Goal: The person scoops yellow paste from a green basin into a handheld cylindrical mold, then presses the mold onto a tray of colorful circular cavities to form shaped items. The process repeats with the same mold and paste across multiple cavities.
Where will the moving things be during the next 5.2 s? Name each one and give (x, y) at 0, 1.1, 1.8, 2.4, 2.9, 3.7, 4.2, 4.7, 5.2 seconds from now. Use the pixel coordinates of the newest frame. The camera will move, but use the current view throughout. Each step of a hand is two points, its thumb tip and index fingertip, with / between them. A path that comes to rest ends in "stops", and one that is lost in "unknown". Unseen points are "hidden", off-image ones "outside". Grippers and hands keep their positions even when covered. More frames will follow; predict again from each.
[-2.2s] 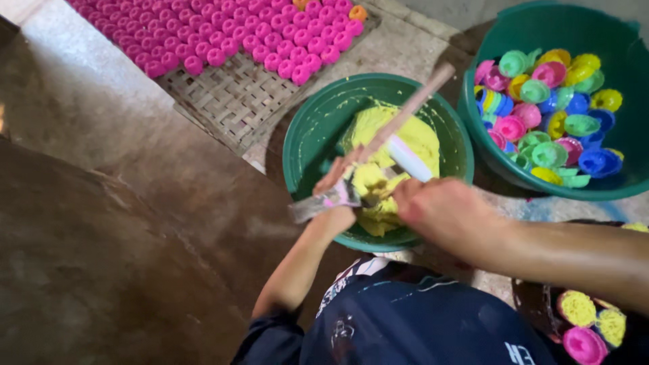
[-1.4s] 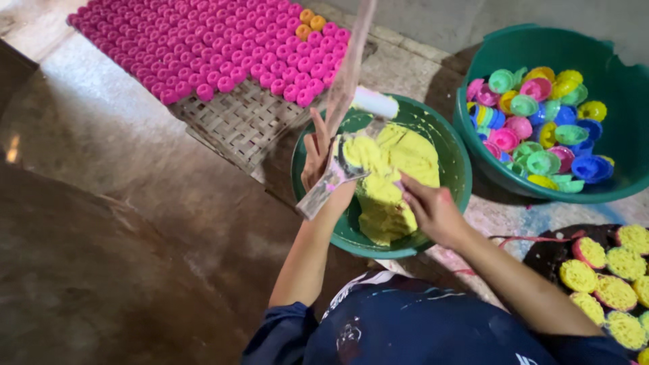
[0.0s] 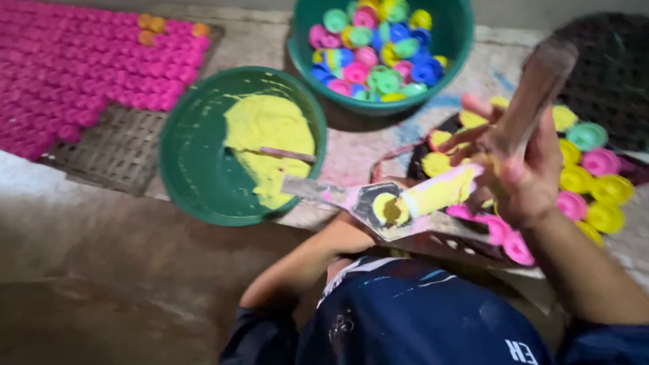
wooden lever press with cylindrical mold: (406, 203) (519, 206) (485, 188) (483, 186) (489, 187) (528, 185) (554, 175) (536, 158) (535, 154)
left hand: (413, 231)/(411, 203) (432, 141)/(461, 122) (402, 139)/(412, 142) (403, 134)/(414, 137) (412, 130)/(422, 136) (445, 218)/(452, 187) (501, 103)/(514, 103) (484, 101)/(487, 113) (484, 97)/(488, 108)
right hand: (495, 166)/(477, 102) (571, 219)/(535, 245) (518, 206)/(519, 224) (514, 202)/(513, 224) (520, 200)/(527, 232) (564, 209)/(541, 221) (592, 186)/(567, 217) (564, 172)/(565, 208) (567, 164)/(562, 193)

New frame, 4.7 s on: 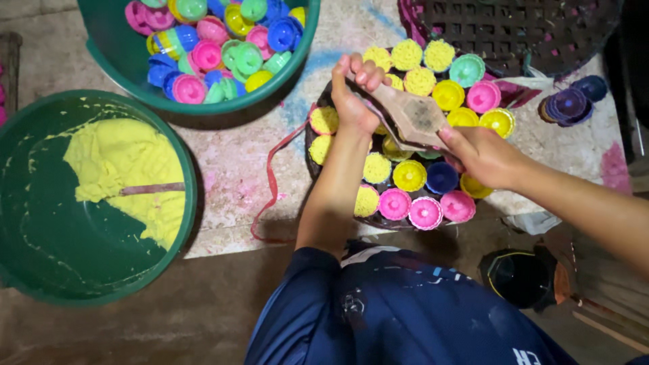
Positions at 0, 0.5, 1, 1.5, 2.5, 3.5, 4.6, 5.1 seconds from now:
wooden lever press with cylindrical mold: (416, 120) (414, 113) (430, 104) (483, 80) outside outside (59, 307) (31, 317)
flat wooden spatula: (152, 189) (152, 189) (152, 189) (152, 189) (152, 189) (132, 201) hidden hidden
left hand: (344, 60)/(353, 74) (344, 51)/(353, 64) (358, 61)/(377, 67) (382, 148)/(392, 112) outside outside (102, 299)/(24, 287) (64, 309)/outside
right hand: (446, 131)/(455, 163) (446, 122)/(450, 148) (466, 119)/(466, 141) (516, 112)/(490, 134) outside (114, 225)/(116, 217) (39, 344)/(31, 336) (19, 355)/(8, 354)

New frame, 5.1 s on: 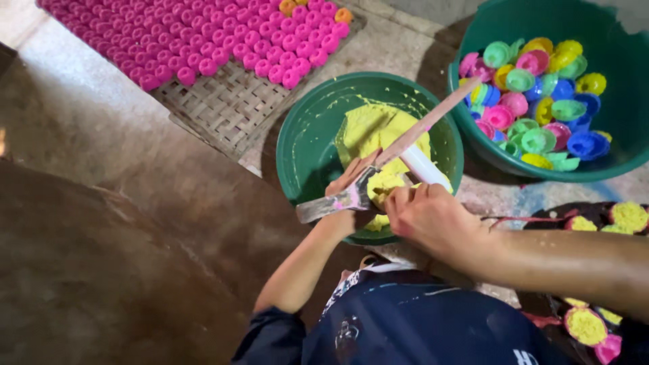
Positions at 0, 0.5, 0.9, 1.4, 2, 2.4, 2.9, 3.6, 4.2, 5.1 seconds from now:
wooden lever press with cylindrical mold: (370, 185) (334, 156) (349, 140) (397, 155) (630, 359) outside outside outside outside outside
flat wooden spatula: hidden (387, 181) (399, 173) (416, 167) stops
round tray of colorful cups: (598, 284) (598, 284) (598, 284) (598, 284) (598, 284) (598, 284) (615, 290) (648, 308) outside outside
left hand: (383, 197)/(377, 149) (356, 155)/(342, 134) (363, 151)/(342, 119) (398, 189)/(404, 185) outside/(606, 341) outside (540, 296)/(529, 259) (580, 233)/(590, 225) (638, 187)/outside (573, 187)/(588, 191)
right hand: (415, 198)/(414, 193) (400, 204)/(390, 177) (410, 185)/(407, 167) (474, 167)/(474, 120) outside outside outside outside outside outside

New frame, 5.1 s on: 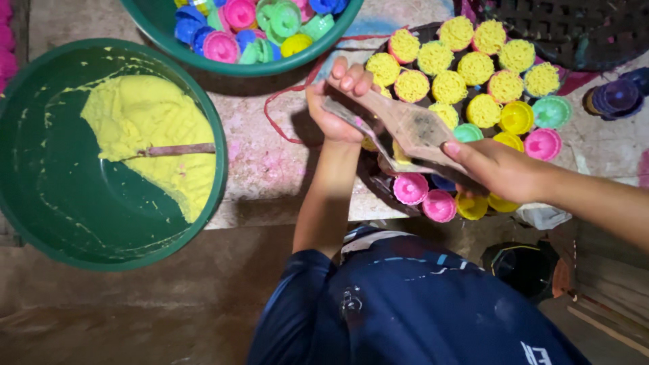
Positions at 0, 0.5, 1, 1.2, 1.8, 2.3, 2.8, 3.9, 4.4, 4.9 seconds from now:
wooden lever press with cylindrical mold: (418, 134) (421, 131) (436, 124) (439, 123) (486, 109) (463, 121) (453, 120) (476, 103) (508, 91) (409, 317)
left hand: (322, 84)/(337, 80) (328, 72)/(344, 71) (337, 65)/(356, 62) (346, 65)/(377, 60) (405, 145)/(407, 98) (365, 53)/(392, 70) (360, 52)/(385, 72) (384, 34)/(410, 50) (411, 127)/(415, 89) (400, 266)/(413, 233)
right hand: (449, 145)/(460, 183) (452, 139)/(461, 180) (462, 135)/(470, 173) (478, 136)/(477, 165) (532, 131)/(495, 169) (498, 123)/(510, 171) (488, 129)/(486, 157) (515, 121)/(511, 130) (552, 122)/(535, 147) (458, 352)/(467, 295)

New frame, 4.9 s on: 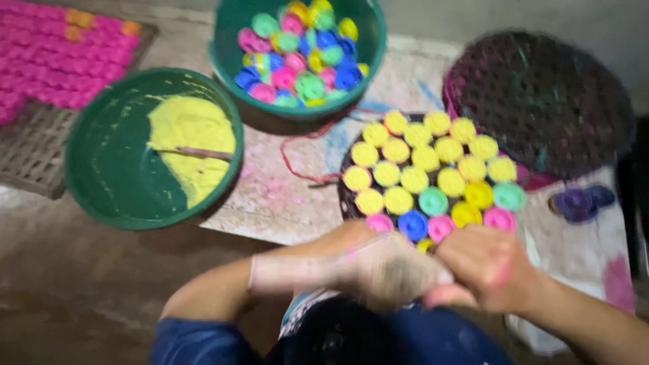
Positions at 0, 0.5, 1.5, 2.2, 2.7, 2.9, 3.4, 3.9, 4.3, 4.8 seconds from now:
wooden lever press with cylindrical mold: (390, 272) (253, 307) (103, 210) (101, 210) (92, 206) (66, 203) (153, 192) (137, 191) (142, 184) (134, 182)
flat wooden spatula: (201, 153) (201, 153) (204, 142) (224, 175) (222, 170) (221, 167) (195, 183) (199, 175) (193, 179) (185, 183)
left hand: (391, 239)/(404, 211) (234, 305)/(241, 284) (125, 195)/(102, 189) (120, 196)/(94, 190) (112, 193)/(82, 186) (94, 188)/(54, 181) (174, 196)/(160, 170) (159, 191)/(137, 159) (168, 184)/(144, 153) (151, 188)/(127, 159)
right hand: (424, 291)/(435, 244) (279, 304)/(301, 284) (203, 139)/(203, 138) (215, 189)/(227, 187) (198, 191)/(200, 187) (212, 169)/(193, 169) (166, 192)/(159, 184) (175, 184)/(171, 178) (151, 180)/(142, 175) (144, 182)/(139, 177)

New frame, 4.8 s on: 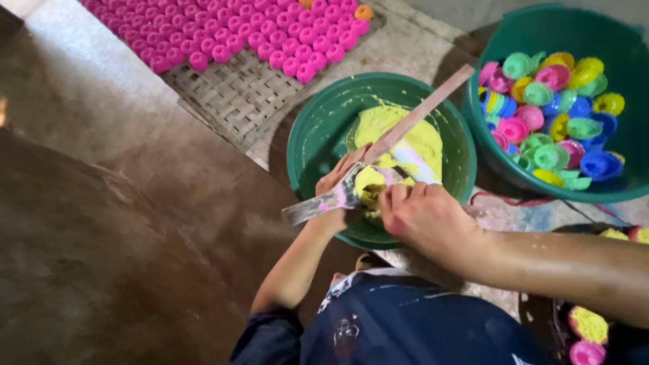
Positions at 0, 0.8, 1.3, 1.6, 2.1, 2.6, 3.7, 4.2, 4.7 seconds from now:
wooden lever press with cylindrical mold: (360, 180) (343, 142) (327, 128) (503, 227) outside outside outside outside outside
flat wooden spatula: (377, 195) (401, 159) (402, 171) (389, 173) stops
round tray of colorful cups: (596, 314) (596, 314) (596, 314) (596, 314) (596, 314) outside outside stops
left hand: (369, 193)/(370, 156) (356, 145)/(344, 117) (349, 154)/(350, 128) (467, 266)/(489, 231) outside (607, 322)/(605, 296) outside (596, 225)/(613, 231) (592, 224)/(607, 229)
right hand: (409, 199)/(406, 191) (409, 178)/(399, 155) (423, 174)/(416, 143) outside/(636, 121) outside outside outside outside outside

